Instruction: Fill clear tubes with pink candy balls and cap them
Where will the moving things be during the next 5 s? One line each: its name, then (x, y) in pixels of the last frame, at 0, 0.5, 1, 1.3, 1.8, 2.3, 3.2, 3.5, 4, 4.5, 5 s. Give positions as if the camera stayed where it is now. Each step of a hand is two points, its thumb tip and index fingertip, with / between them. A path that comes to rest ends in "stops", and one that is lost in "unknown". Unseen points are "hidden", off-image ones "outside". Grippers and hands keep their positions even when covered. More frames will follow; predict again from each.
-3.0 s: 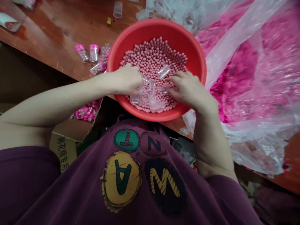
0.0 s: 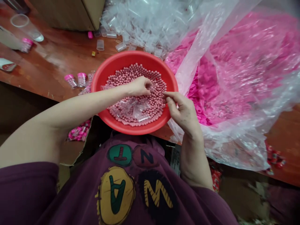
clear plastic tube: (151, 89) (138, 82) (153, 87) (154, 85) (143, 98) (136, 101) (143, 104) (142, 105) (143, 101) (139, 103) (138, 103)
left hand: (149, 94)/(152, 93) (134, 85)/(137, 88) (157, 94)/(157, 89) (153, 92)/(155, 86) (141, 98)/(146, 94) (134, 102)/(138, 95) (144, 104)/(141, 102) (147, 105)/(144, 103) (142, 101)/(142, 97) stops
right hand: (167, 99)/(159, 94) (164, 89)/(158, 85) (164, 91)/(158, 88) (168, 88)/(164, 83) (144, 102)/(141, 90) (138, 105)/(144, 100) (187, 98)/(186, 98) (197, 102)/(200, 93) (152, 102)/(143, 93) (145, 100)/(145, 95) (144, 101)/(141, 98)

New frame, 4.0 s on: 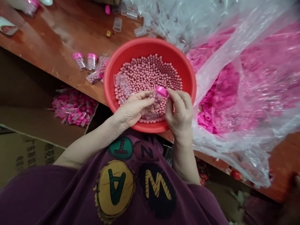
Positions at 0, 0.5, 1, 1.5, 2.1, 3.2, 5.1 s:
clear plastic tube: (158, 98) (152, 99) (150, 99) (145, 98) (150, 103) (79, 78) (79, 78)
pink flip cap: (161, 91) (159, 94) (156, 95) (151, 95) (155, 97) (87, 74) (87, 74)
clear plastic tube: hidden hidden hidden hidden hidden (152, 97) (173, 88)
left hand: (158, 98)/(158, 94) (158, 99)/(158, 94) (159, 99)/(158, 95) (155, 95)/(154, 93) (161, 98)/(157, 96) (85, 57)/(81, 50) (170, 96)/(171, 94)
right hand: (169, 101)/(162, 89) (163, 98)/(163, 93) (162, 98)/(158, 95) (158, 103)/(150, 95) (144, 111)/(158, 87) (155, 100)/(154, 95) (196, 116)/(193, 112)

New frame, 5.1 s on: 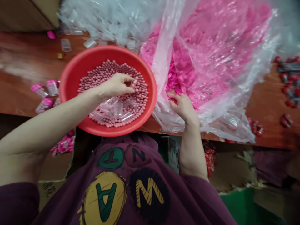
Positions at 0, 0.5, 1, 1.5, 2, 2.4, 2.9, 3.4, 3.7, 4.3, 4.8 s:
clear plastic tube: (133, 83) (120, 95) (120, 102) (118, 102) (116, 104) (115, 103) (117, 103) (118, 102) (114, 101) (114, 102) (114, 106)
pink flip cap: hidden hidden (118, 82) (121, 87) (120, 91) (121, 91) (117, 92) (126, 87) (113, 90) (115, 94) (118, 95)
left hand: (133, 91)/(134, 89) (116, 96)/(119, 89) (112, 93)/(116, 98) (110, 93)/(113, 98) (109, 93)/(112, 99) (110, 94)/(112, 97) (111, 96)/(113, 99) (110, 95)/(111, 98) (111, 97)/(112, 99) (113, 100)/(116, 101) (109, 97)/(112, 102)
right hand: (169, 99)/(167, 96) (175, 97)/(174, 100) (113, 87)/(118, 84) (120, 93)/(117, 84) (119, 98)/(116, 98) (120, 98)/(113, 90) (117, 99)/(113, 93) (127, 93)/(123, 92) (114, 95)/(111, 93) (113, 100)/(110, 100) (111, 89)/(109, 83)

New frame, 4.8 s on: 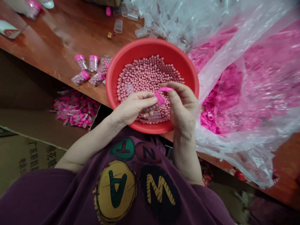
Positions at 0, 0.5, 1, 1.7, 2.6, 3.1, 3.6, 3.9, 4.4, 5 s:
clear plastic tube: (151, 105) (154, 103) (153, 103) (114, 77) (74, 78) stops
pink flip cap: (161, 96) (159, 94) (157, 95) (115, 67) (77, 71) stops
clear plastic tube: hidden hidden hidden hidden (148, 97) (154, 91) (157, 73) (167, 81) (156, 92) (149, 95)
left hand: (166, 98)/(158, 102) (167, 100)/(158, 101) (157, 100)/(156, 102) (112, 66)/(107, 59) (143, 98)/(143, 96) (159, 96)/(159, 94) (152, 79)/(152, 80) (162, 87)/(168, 82) (157, 87)/(162, 88) (145, 79)/(161, 91)
right hand: (167, 91)/(165, 83) (150, 108)/(161, 87) (145, 106)/(153, 87) (143, 106)/(150, 82) (148, 100)/(146, 91) (153, 101)/(151, 90) (148, 102)/(148, 98) (163, 96)/(159, 88) (171, 94)/(168, 83) (167, 106)/(165, 107)

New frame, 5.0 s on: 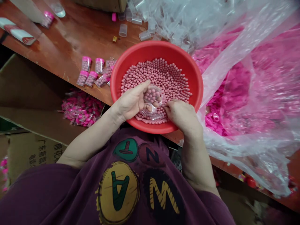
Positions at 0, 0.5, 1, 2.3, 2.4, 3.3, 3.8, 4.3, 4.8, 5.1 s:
pink flip cap: hidden hidden hidden (176, 87) (169, 82) (165, 92) (168, 92) (165, 91) (158, 89) (155, 89)
left hand: (148, 79)/(164, 91) (152, 74)/(158, 95) (158, 80)/(156, 97) (162, 96)/(160, 91) (161, 93)/(159, 88) (157, 92)/(157, 89) (163, 99)/(163, 93) (162, 96)/(162, 92) (161, 93)/(159, 95) (156, 90)/(155, 93)
right hand: (170, 107)/(168, 108) (168, 98)/(164, 98) (202, 93)/(199, 84) (177, 87)/(176, 84) (168, 83)/(167, 82) (160, 95)/(172, 83) (170, 88)/(170, 84) (164, 96)/(161, 85) (163, 92)/(158, 88) (159, 94)/(153, 87)

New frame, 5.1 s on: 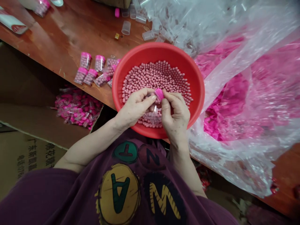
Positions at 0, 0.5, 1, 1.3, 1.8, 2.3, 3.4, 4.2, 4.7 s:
clear plastic tube: (153, 99) (154, 97) (154, 99) (155, 102) (156, 100) (151, 100) (156, 106) (77, 76) (77, 76)
pink flip cap: (159, 94) (161, 92) (160, 95) (161, 98) (162, 95) (158, 95) (162, 100) (77, 69) (77, 69)
left hand: (161, 94)/(159, 98) (161, 96)/(160, 98) (160, 97)/(161, 98) (167, 101)/(163, 100) (165, 101)/(163, 99) (163, 95)/(159, 95) (169, 105)/(167, 102) (160, 105)/(170, 101) (179, 101)/(174, 97)
right hand: (164, 99)/(159, 91) (163, 96)/(158, 92) (165, 101)/(159, 93) (166, 103)/(161, 97) (167, 100)/(161, 96) (162, 101)/(155, 93) (149, 109)/(161, 93) (164, 100)/(172, 82) (176, 101)/(170, 95)

